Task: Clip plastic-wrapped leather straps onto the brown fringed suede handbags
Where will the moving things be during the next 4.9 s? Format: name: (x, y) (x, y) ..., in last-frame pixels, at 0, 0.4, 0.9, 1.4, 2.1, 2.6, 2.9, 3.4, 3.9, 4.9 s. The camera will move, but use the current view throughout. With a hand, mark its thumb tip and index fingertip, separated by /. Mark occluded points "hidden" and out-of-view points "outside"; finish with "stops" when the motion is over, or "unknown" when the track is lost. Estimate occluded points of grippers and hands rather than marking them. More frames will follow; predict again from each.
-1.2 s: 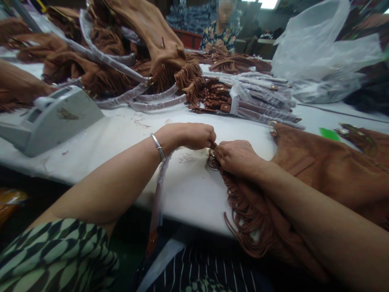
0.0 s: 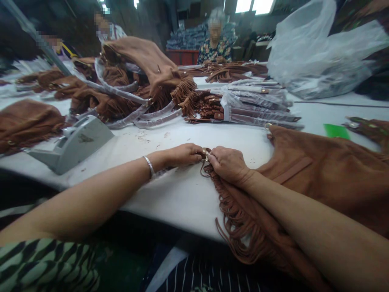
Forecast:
brown fringed suede handbag: (310, 187) (317, 192) (320, 188) (339, 188) (323, 188) (376, 190) (376, 190) (376, 190) (277, 190) (284, 196)
plastic-wrapped leather strap: (163, 172) (173, 164) (165, 183) (171, 173) (163, 165) (183, 142) (237, 120) (191, 139) (186, 143) (186, 170)
left hand: (201, 158)/(207, 160) (209, 158)/(208, 161) (220, 149)/(218, 155) (190, 176)/(205, 186) (131, 138)/(139, 138) (226, 116)/(215, 122) (232, 133)/(235, 124) (240, 142)/(239, 144) (234, 139)/(233, 140) (233, 127)/(226, 131)
right hand: (208, 154)/(211, 157) (216, 148)/(216, 156) (224, 140)/(221, 150) (239, 129)/(233, 140) (229, 137)/(226, 143) (238, 127)/(229, 130) (249, 120)/(239, 130) (258, 128)/(254, 138) (267, 133)/(270, 131) (248, 131)/(248, 131)

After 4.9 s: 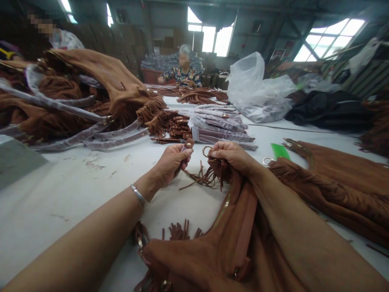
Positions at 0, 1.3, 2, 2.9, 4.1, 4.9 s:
brown fringed suede handbag: (243, 243) (252, 266) (254, 267) (240, 255) (245, 248) (242, 246)
plastic-wrapped leather strap: (143, 207) (147, 231) (142, 232) (132, 219) (135, 225) (134, 225)
left hand: (196, 151)/(190, 155) (206, 152)/(200, 156) (206, 155)/(201, 159) (198, 164)/(195, 164) (200, 155)/(191, 161) (201, 158)/(190, 164)
right hand: (212, 156)/(211, 155) (207, 160)/(209, 153) (210, 157)/(211, 158) (198, 163)/(198, 159) (195, 166)/(197, 160) (192, 168)/(198, 164)

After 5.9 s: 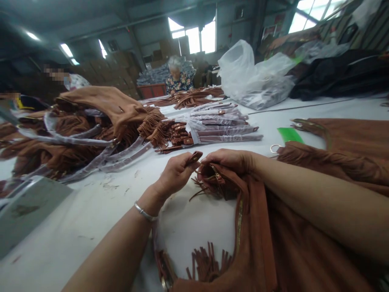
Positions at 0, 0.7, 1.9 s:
plastic-wrapped leather strap: (156, 227) (153, 225) (148, 233)
left hand: (198, 164)/(196, 166) (192, 159)/(193, 162) (194, 177)/(191, 182)
right hand: (201, 163)/(202, 180) (201, 167)/(202, 174) (201, 176)/(207, 181)

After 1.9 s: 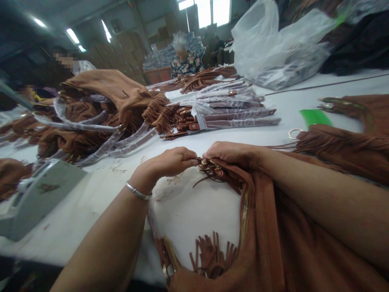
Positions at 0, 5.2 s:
brown fringed suede handbag: (270, 239) (54, 75)
plastic-wrapped leather strap: (152, 215) (77, 119)
left hand: (198, 163)/(196, 169) (186, 156)/(187, 163)
right hand: (206, 162)/(213, 167) (252, 117)/(258, 117)

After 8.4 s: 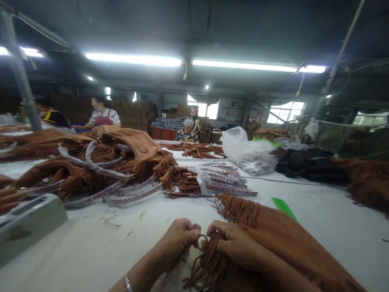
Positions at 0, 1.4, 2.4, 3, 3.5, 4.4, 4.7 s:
brown fringed suede handbag: (267, 247) (286, 262) (288, 260) (284, 255) (281, 251) (242, 226) (249, 228)
plastic-wrapped leather strap: (167, 276) (180, 270) outside outside outside outside outside
left hand: (202, 231)/(196, 235) (203, 245)/(195, 240) (194, 238)/(194, 246) (196, 244)/(184, 257) (195, 250)/(181, 258) (189, 250)/(188, 246) (194, 261)/(192, 259)
right hand: (218, 245)/(210, 240) (196, 259)/(199, 251) (195, 257)/(201, 249) (193, 265)/(199, 255) (192, 272)/(196, 256) (207, 252)/(199, 250) (208, 252)/(200, 254)

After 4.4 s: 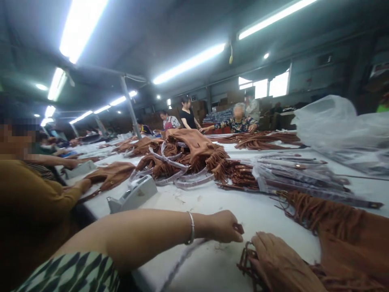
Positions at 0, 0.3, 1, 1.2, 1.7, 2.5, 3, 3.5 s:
brown fringed suede handbag: (340, 251) (378, 272) outside outside outside outside outside outside
plastic-wrapped leather strap: (182, 260) (191, 264) (214, 275) (182, 243) (180, 248) (179, 251) (248, 234) (248, 235)
left hand: (243, 244)/(242, 241) (249, 257)/(248, 255) (254, 245)/(254, 246) (264, 242)/(262, 244) (265, 240)/(260, 246) (269, 242)/(259, 249) (262, 238)/(253, 243) (262, 242)/(254, 245)
right hand: (266, 255)/(256, 250) (268, 256)/(257, 254) (264, 255)/(261, 251) (267, 245)/(269, 246) (274, 250)/(267, 244) (262, 251)/(267, 248) (259, 254)/(263, 246) (257, 255)/(264, 248)

